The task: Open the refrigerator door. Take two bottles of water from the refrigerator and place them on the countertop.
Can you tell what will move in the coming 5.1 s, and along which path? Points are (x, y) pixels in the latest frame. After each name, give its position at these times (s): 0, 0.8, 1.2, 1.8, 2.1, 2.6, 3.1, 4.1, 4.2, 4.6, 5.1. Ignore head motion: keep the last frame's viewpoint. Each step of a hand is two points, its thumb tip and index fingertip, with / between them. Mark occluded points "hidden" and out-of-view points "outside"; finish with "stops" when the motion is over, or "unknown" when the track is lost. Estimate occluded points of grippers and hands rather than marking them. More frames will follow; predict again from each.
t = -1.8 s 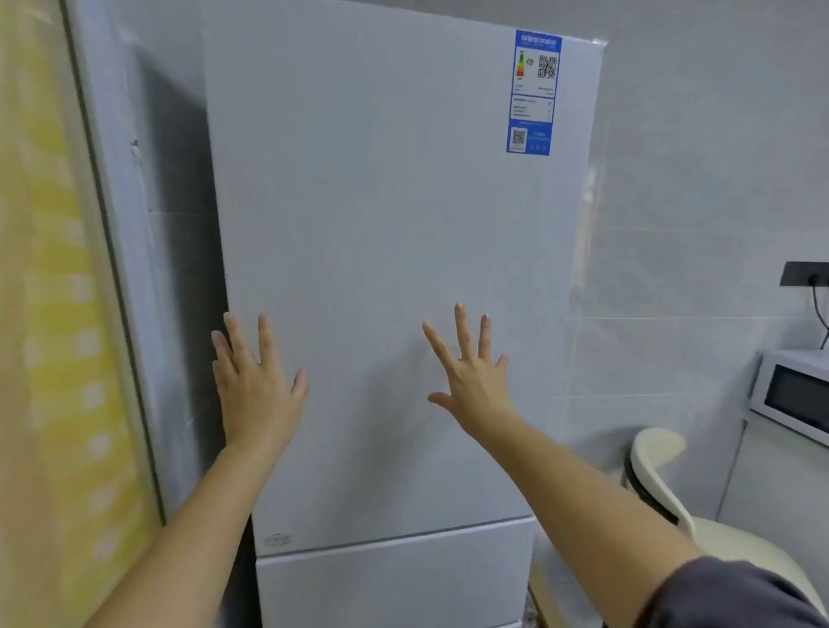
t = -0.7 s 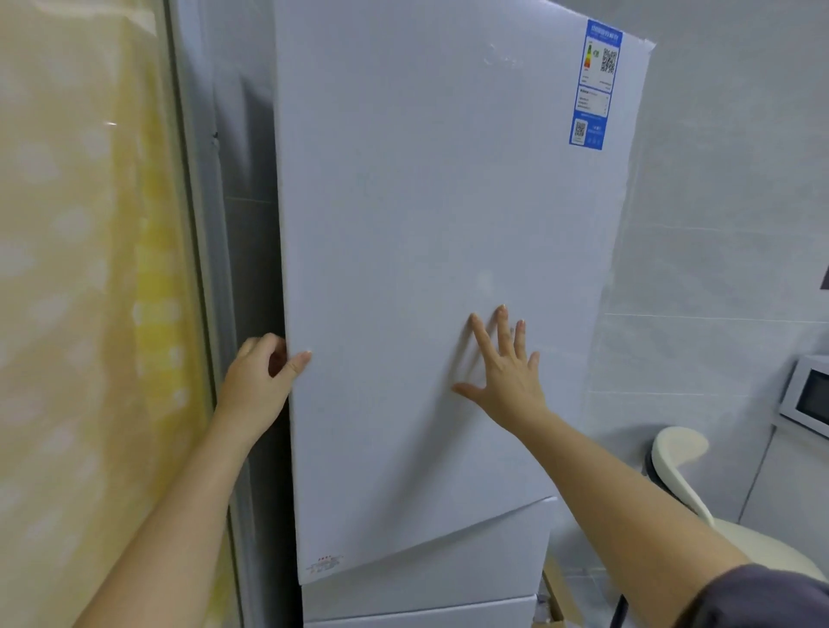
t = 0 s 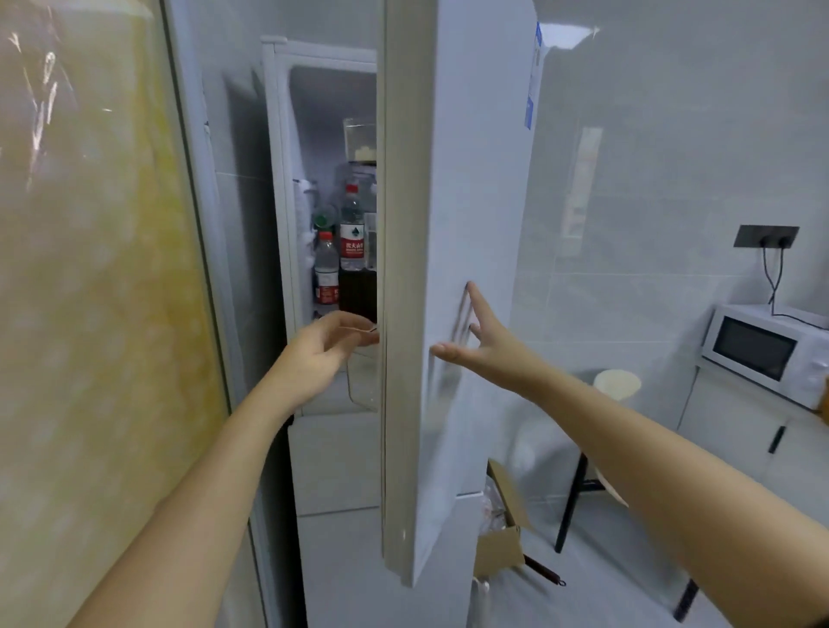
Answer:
white refrigerator door: (453, 259) (579, 275) (627, 275) (648, 254) (650, 252) (448, 228) stops
left hand: (355, 336)/(372, 327) (522, 395)/(516, 401) (606, 400)/(595, 403) (666, 371)/(652, 370) (681, 366)/(662, 370) (591, 372)/(614, 329) (587, 377)/(604, 329) (343, 294)/(338, 267) (342, 288)/(340, 259) (333, 263)/(325, 234) (333, 253)/(322, 228)
right hand: (432, 346)/(469, 282) (642, 363)/(631, 342) (725, 358)/(773, 339) (784, 341)/outside (794, 347)/outside (716, 378)/(695, 355) (700, 379)/(694, 345) (412, 313)/(402, 288) (409, 312)/(400, 289) (392, 297)/(383, 271) (382, 302)/(381, 270)

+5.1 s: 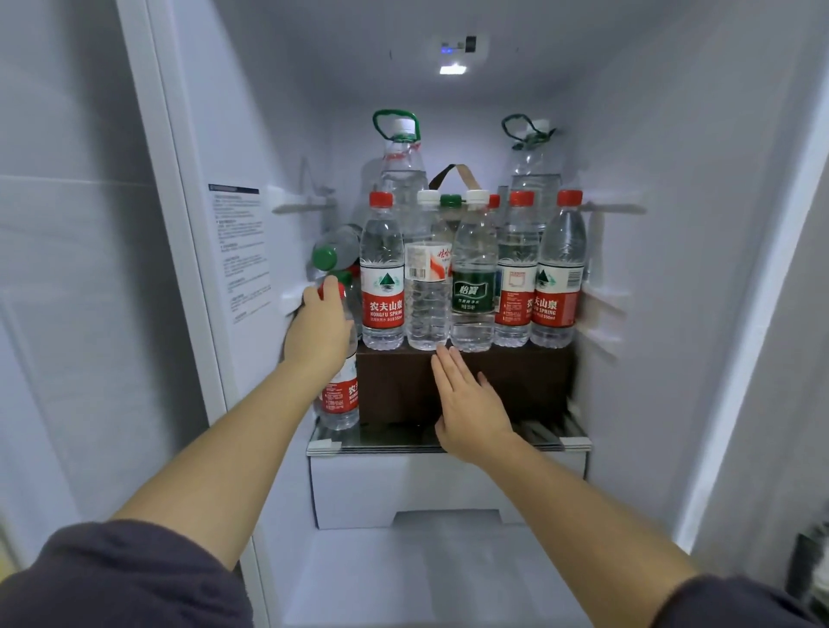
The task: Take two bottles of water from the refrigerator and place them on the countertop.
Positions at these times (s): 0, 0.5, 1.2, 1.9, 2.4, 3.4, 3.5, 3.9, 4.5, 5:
red-capped water bottle: (339, 366) (339, 367) (373, 374) (525, 364) stops
green-capped water bottle: (337, 249) (337, 249) (337, 249) (337, 249) (337, 249) (336, 226) (334, 220) (323, 221) (421, 376) (425, 372)
left hand: (347, 321)/(329, 275) (344, 309)/(340, 295) (377, 302)/(367, 293) (356, 381)/(371, 338) (352, 309)/(326, 278) (317, 226)/(306, 227) (310, 214)/(308, 218) (290, 137)/(274, 143) (431, 303)/(416, 306) (439, 312)/(415, 298)
right hand: (438, 413)/(437, 349) (441, 409)/(436, 350) (355, 413)/(378, 378) (498, 389)/(532, 382) (501, 369)/(544, 355) (501, 370)/(545, 355) (500, 370)/(544, 355) (501, 372)/(545, 354) (501, 372)/(543, 356) (498, 386)/(538, 370)

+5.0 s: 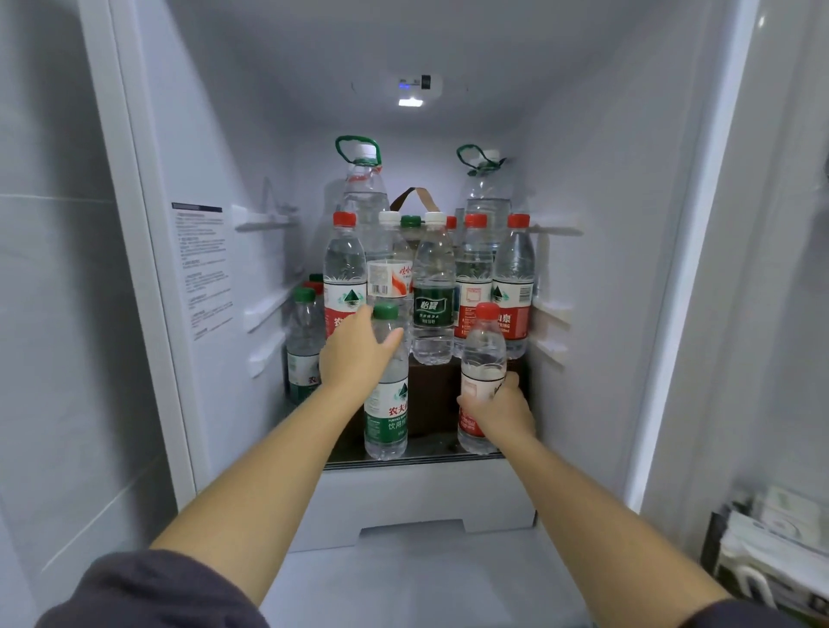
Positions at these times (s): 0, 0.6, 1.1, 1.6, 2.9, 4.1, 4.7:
red-capped water bottle: (482, 378) (479, 380) (472, 465) (456, 506) (516, 589) hidden hidden
green-capped water bottle: (387, 385) (391, 381) (376, 470) (374, 513) (397, 556) hidden hidden
left hand: (400, 326)/(376, 313) (414, 409)/(377, 393) (402, 512)/(368, 485) (398, 559)/(363, 536) (420, 612)/(401, 556) unknown
right hand: (458, 397)/(494, 380) (452, 411)/(485, 390) (440, 512)/(474, 482) (429, 558)/(458, 526) (465, 617)/(503, 594) unknown

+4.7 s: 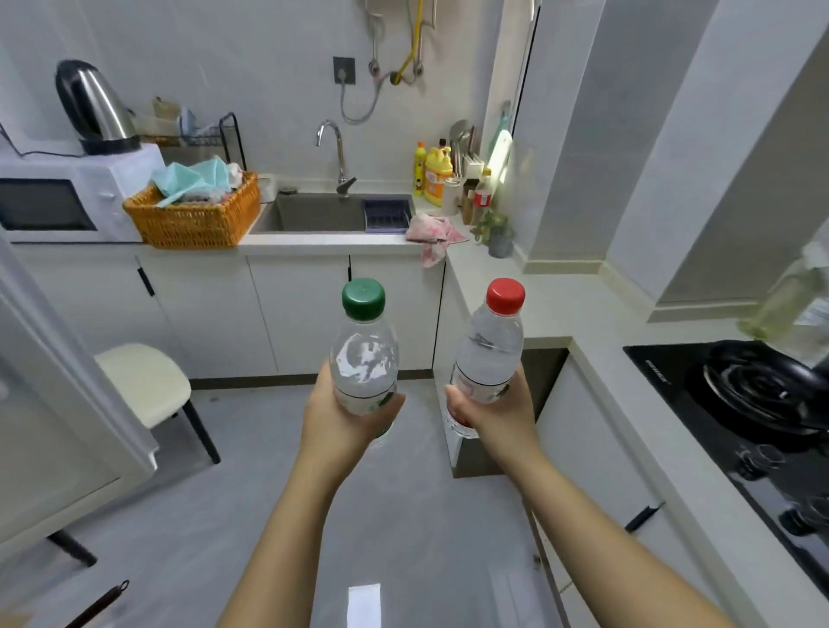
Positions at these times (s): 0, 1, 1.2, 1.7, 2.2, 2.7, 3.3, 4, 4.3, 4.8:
red-capped water bottle: (487, 356) (593, 273) (593, 273) (575, 251) (567, 258) (569, 261) (603, 250) stops
green-capped water bottle: (364, 359) (501, 284) (507, 280) (516, 265) (514, 282) (520, 285) (572, 274) stops
left hand: (401, 398)/(366, 360) (541, 292)/(527, 269) (544, 283)/(531, 264) (537, 261)/(527, 246) (532, 277)/(520, 265) (535, 284)/(525, 271) (578, 273)/(571, 263) (575, 276)/(565, 272) (575, 276)/(567, 270) (572, 275)/(567, 262)
right hand: (446, 388)/(474, 357) (563, 296)/(579, 283) (565, 295)/(583, 280) (555, 272)/(570, 265) (547, 280)/(561, 273) (550, 284)/(565, 283) (583, 272)/(597, 268) (590, 280)/(603, 279) stops

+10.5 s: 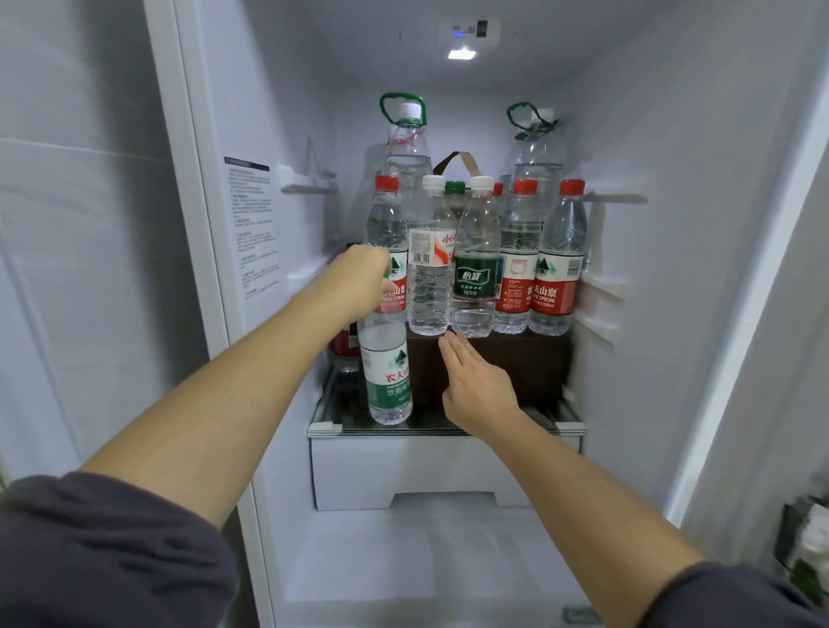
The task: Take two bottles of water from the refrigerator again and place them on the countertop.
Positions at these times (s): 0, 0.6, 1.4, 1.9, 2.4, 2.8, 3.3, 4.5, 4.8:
green-capped water bottle: (385, 347) (401, 353) (482, 353) (481, 356) (480, 358) (479, 355) (480, 355) (489, 356) (494, 359)
red-capped water bottle: (345, 339) (345, 339) (345, 339) (350, 320) (348, 327) (341, 332) (390, 351) stops
left hand: (390, 284)/(380, 276) (355, 334)/(370, 313) (353, 358)/(365, 331) (353, 243)/(349, 231) (350, 271)/(355, 255) (344, 279)/(341, 253) (399, 285)/(399, 257) (417, 387)/(373, 360) (417, 395)/(380, 362)
right hand: (448, 376)/(444, 328) (386, 387)/(413, 357) (456, 351)/(498, 327) (459, 316)/(487, 304) (459, 320)/(487, 304) (458, 317)/(488, 304) (458, 318)/(490, 303) (455, 394)/(492, 365) (455, 394)/(494, 370)

